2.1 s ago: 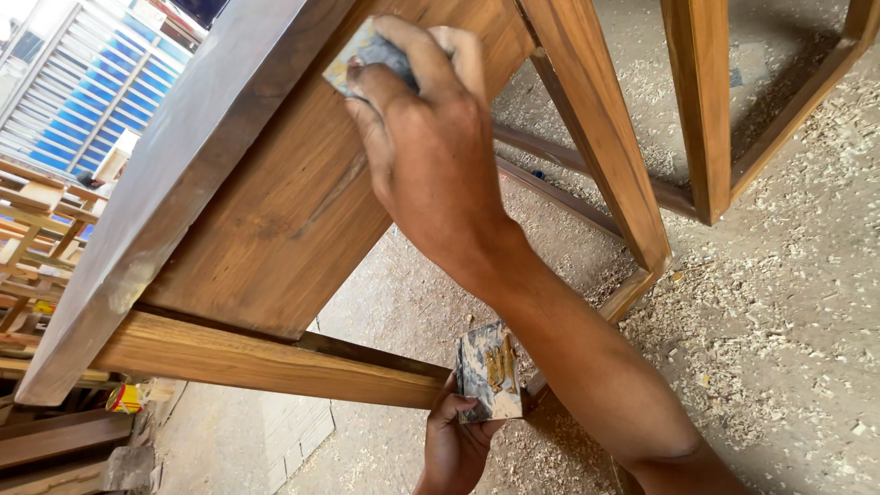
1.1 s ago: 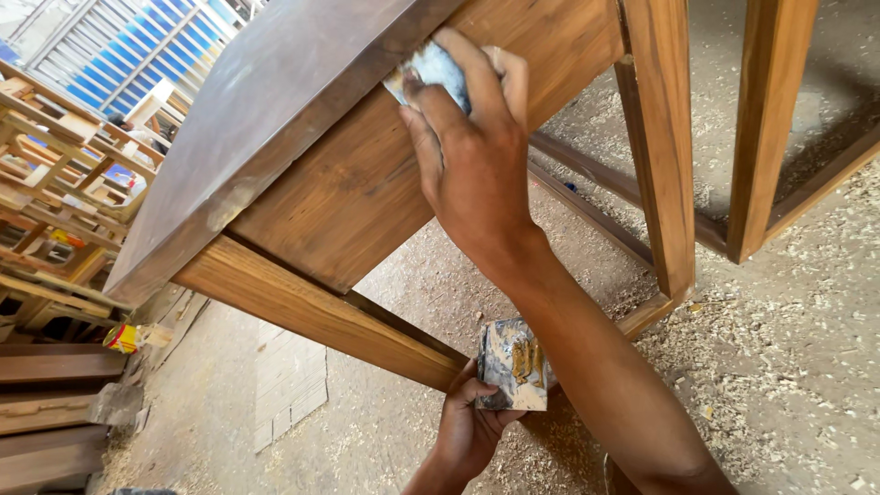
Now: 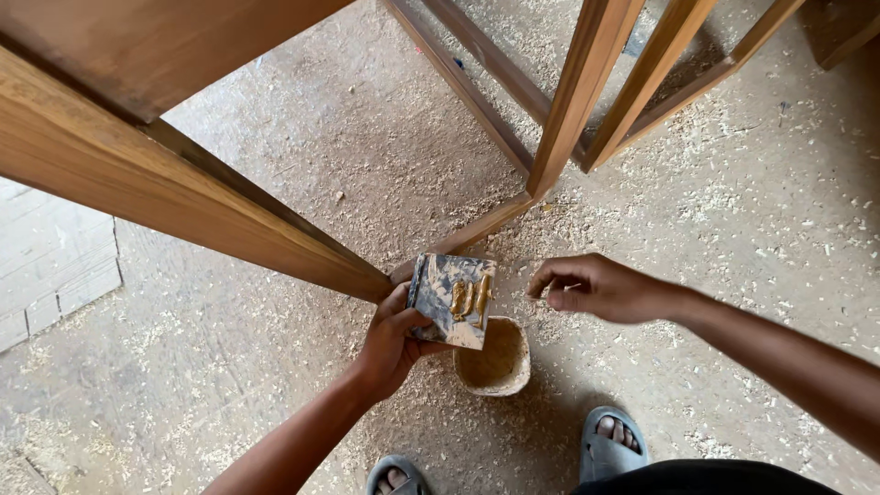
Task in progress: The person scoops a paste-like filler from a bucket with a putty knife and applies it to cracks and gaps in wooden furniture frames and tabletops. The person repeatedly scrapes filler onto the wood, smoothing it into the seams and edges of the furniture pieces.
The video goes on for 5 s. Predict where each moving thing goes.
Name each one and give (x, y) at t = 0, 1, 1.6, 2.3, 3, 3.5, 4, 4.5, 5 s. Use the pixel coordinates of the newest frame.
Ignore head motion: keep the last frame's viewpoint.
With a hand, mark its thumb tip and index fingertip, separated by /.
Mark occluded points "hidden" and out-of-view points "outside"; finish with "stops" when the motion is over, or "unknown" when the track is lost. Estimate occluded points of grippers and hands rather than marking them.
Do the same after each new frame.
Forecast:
small flat metal putty scraper: (557, 286) (513, 324) (521, 331) (331, 141) (257, 187) (192, 173) (158, 170) (179, 164) (207, 173)
wide square metal scraper plate with filler: (452, 300) (456, 316) (436, 324) (384, 355) (369, 367) (371, 354) (367, 373) (368, 379) (378, 362)
left hand: (430, 309)/(439, 280) (435, 333)/(437, 303) (417, 341)/(417, 311) (363, 376)/(355, 339) (356, 378)/(358, 338) (356, 368)/(360, 355) (356, 380)/(356, 352) (358, 380)/(357, 337) (362, 376)/(359, 338)
right hand: (545, 309)/(534, 300) (506, 352)/(500, 318) (522, 324)/(523, 342) (355, 118)/(291, 112) (239, 208)/(228, 164) (170, 199)/(161, 143) (154, 215)/(134, 179) (170, 198)/(149, 156) (204, 203)/(189, 184)

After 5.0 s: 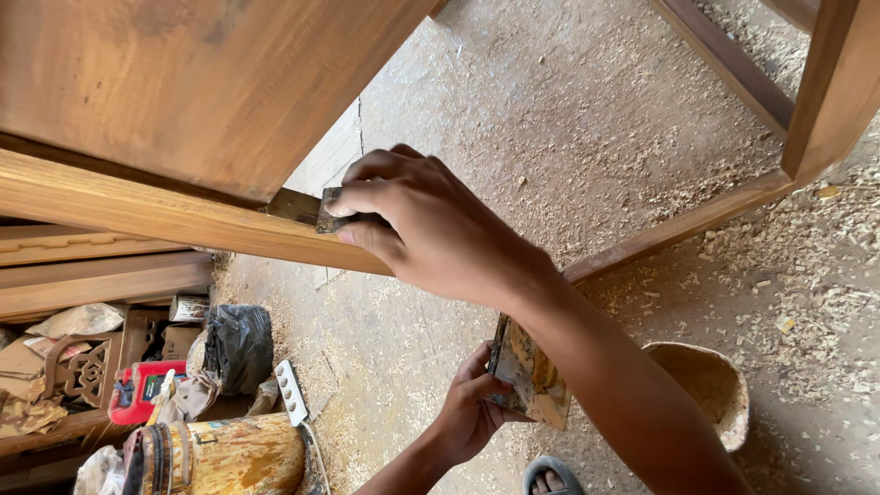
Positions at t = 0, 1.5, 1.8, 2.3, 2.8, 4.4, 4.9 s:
small flat metal putty scraper: (344, 212) (350, 223) (325, 204) (295, 203) (325, 223) hidden hidden
wide square metal scraper plate with filler: (531, 371) (527, 365) (529, 365) (525, 368) (526, 367) hidden outside
right hand: (339, 239)/(333, 221) (312, 231)/(321, 232) (331, 199)/(320, 208) (307, 217)/(299, 205) (343, 210)/(337, 224) unknown

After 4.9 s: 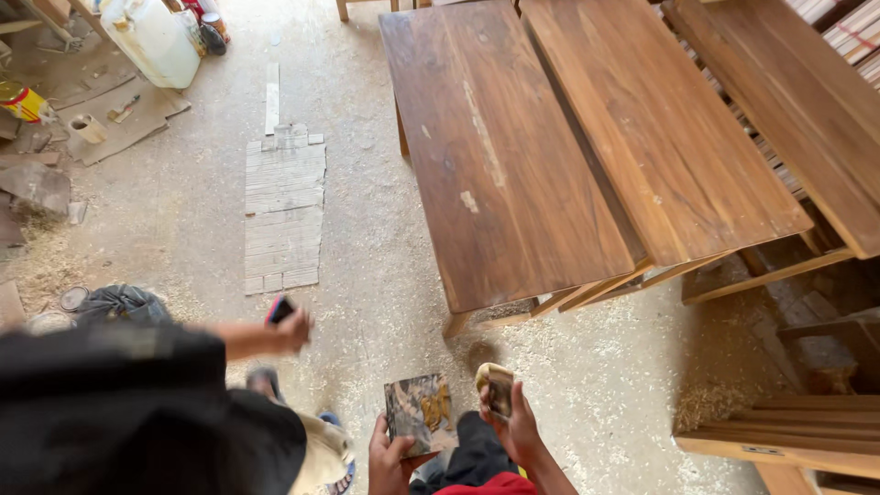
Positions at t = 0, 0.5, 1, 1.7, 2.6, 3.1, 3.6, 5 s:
small flat metal putty scraper: (499, 392) (484, 224) (454, 158) (424, 83) (431, 157) (449, 193) (444, 196) (420, 133)
wide square metal scraper plate with filler: (421, 414) (328, 311) (316, 153) (374, 36) (431, 71) (432, 110) (431, 127) (433, 123)
left hand: (411, 435)/(405, 402) (325, 312)/(310, 293) (305, 158)/(308, 143) (362, 35)/(377, 31) (423, 63)/(437, 68) (423, 97)/(439, 106) (421, 115)/(436, 124) (426, 110)/(440, 121)
right hand: (519, 366)/(481, 364) (471, 193)/(487, 194) (465, 142)/(451, 148) (427, 66)/(439, 72) (447, 153)/(449, 164) (454, 187)/(465, 197) (444, 185)/(452, 196) (408, 124)/(421, 127)

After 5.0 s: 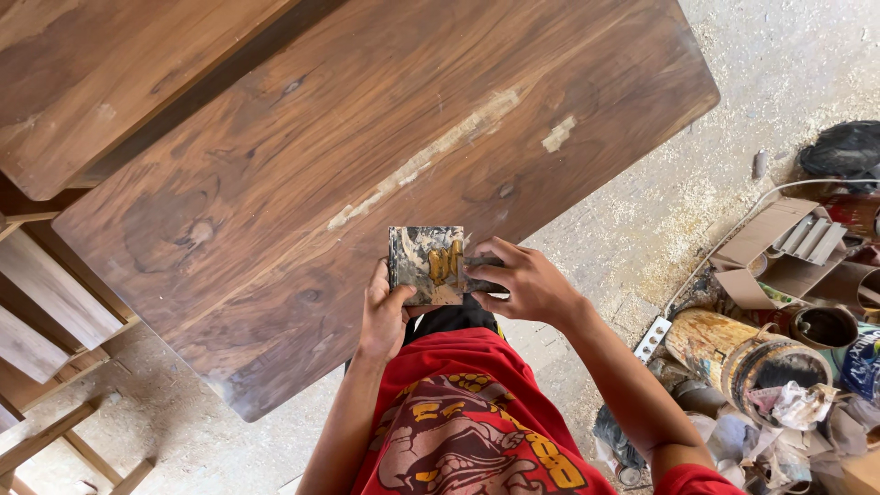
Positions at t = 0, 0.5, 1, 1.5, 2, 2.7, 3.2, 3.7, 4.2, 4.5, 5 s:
small flat metal putty scraper: (481, 272) (507, 234) (507, 186) (514, 184) (507, 189) (514, 198) (512, 189) (510, 183) (499, 180) stops
wide square metal scraper plate with filler: (426, 265) (386, 267) (362, 272) (364, 271) (375, 281) (383, 283) (384, 282) (381, 283) stops
left hand: (413, 286)/(411, 258) (377, 290)/(373, 264) (353, 295)/(346, 272) (356, 296)/(349, 273) (365, 306)/(359, 279) (373, 307)/(368, 281) (374, 305)/(370, 279) (371, 308)/(366, 281) stops
right hand: (476, 297)/(468, 276) (505, 226)/(493, 223) (494, 191)/(505, 171) (503, 191)/(510, 178) (495, 201)/(503, 187) (510, 203)/(518, 198) (509, 195)/(513, 189) (506, 191)/(518, 188) (486, 182)/(495, 168) (489, 185)/(496, 179) (492, 188)/(501, 186)

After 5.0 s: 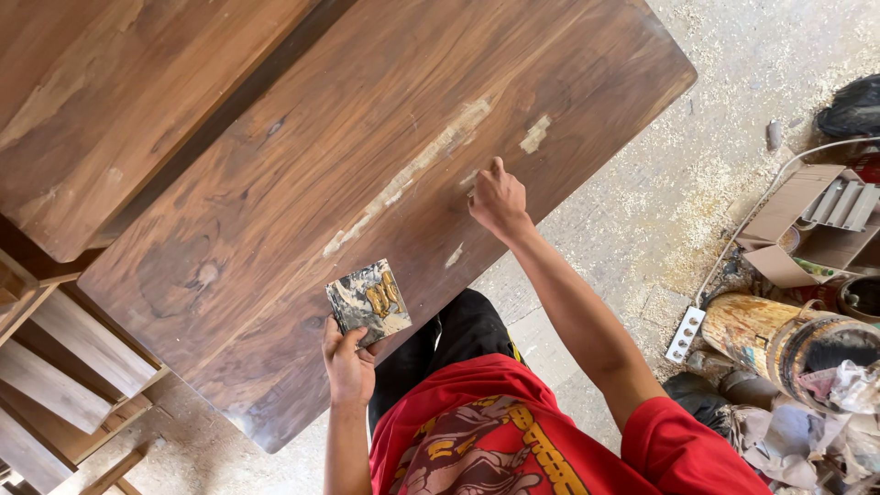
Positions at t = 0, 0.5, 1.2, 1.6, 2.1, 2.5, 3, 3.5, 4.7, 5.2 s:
right hand: (474, 195)/(482, 192) (473, 199)/(480, 191) (462, 191)/(471, 180) (465, 188)/(476, 177) (461, 179)/(471, 169) (466, 176)/(476, 173) (469, 171)/(476, 170) (464, 174)/(470, 166) (465, 191)/(472, 183) (460, 185)/(466, 175)

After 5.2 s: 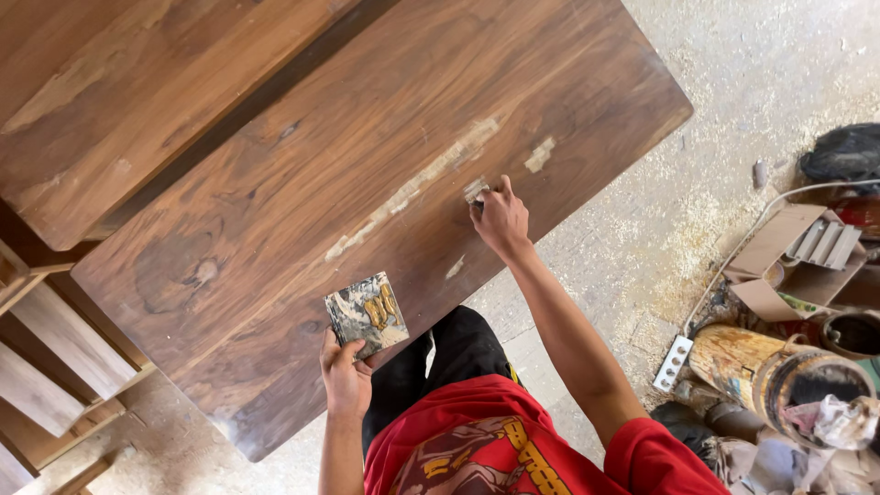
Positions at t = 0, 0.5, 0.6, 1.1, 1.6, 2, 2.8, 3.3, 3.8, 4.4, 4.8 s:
small flat metal putty scraper: (478, 197) (480, 198) (478, 196) (476, 198) (480, 202) (476, 203) (464, 192) (510, 193) (460, 267) (488, 305) (465, 273)
wide square metal scraper plate with filler: (367, 315) (369, 313) (369, 313) (363, 311) (361, 310) (366, 307) (362, 330) (393, 411) (433, 452) (460, 431) (471, 425)
left hand: (360, 338)/(354, 314) (362, 336)/(355, 313) (362, 338)/(355, 315) (357, 336)/(350, 312) (355, 333)/(348, 312) (360, 329)/(352, 307) (361, 348)/(351, 336) (400, 432)/(372, 411) (442, 468)/(416, 457) (478, 443)/(448, 440) (488, 439)/(456, 437)
right hand: (466, 201)/(472, 192) (471, 201)/(480, 197) (471, 200)/(476, 195) (466, 200)/(474, 194) (467, 205)/(477, 199) (463, 205)/(469, 196) (441, 192)/(453, 180) (460, 205)/(473, 149) (444, 217)/(407, 228) (469, 312)/(430, 310) (455, 280)/(418, 277)

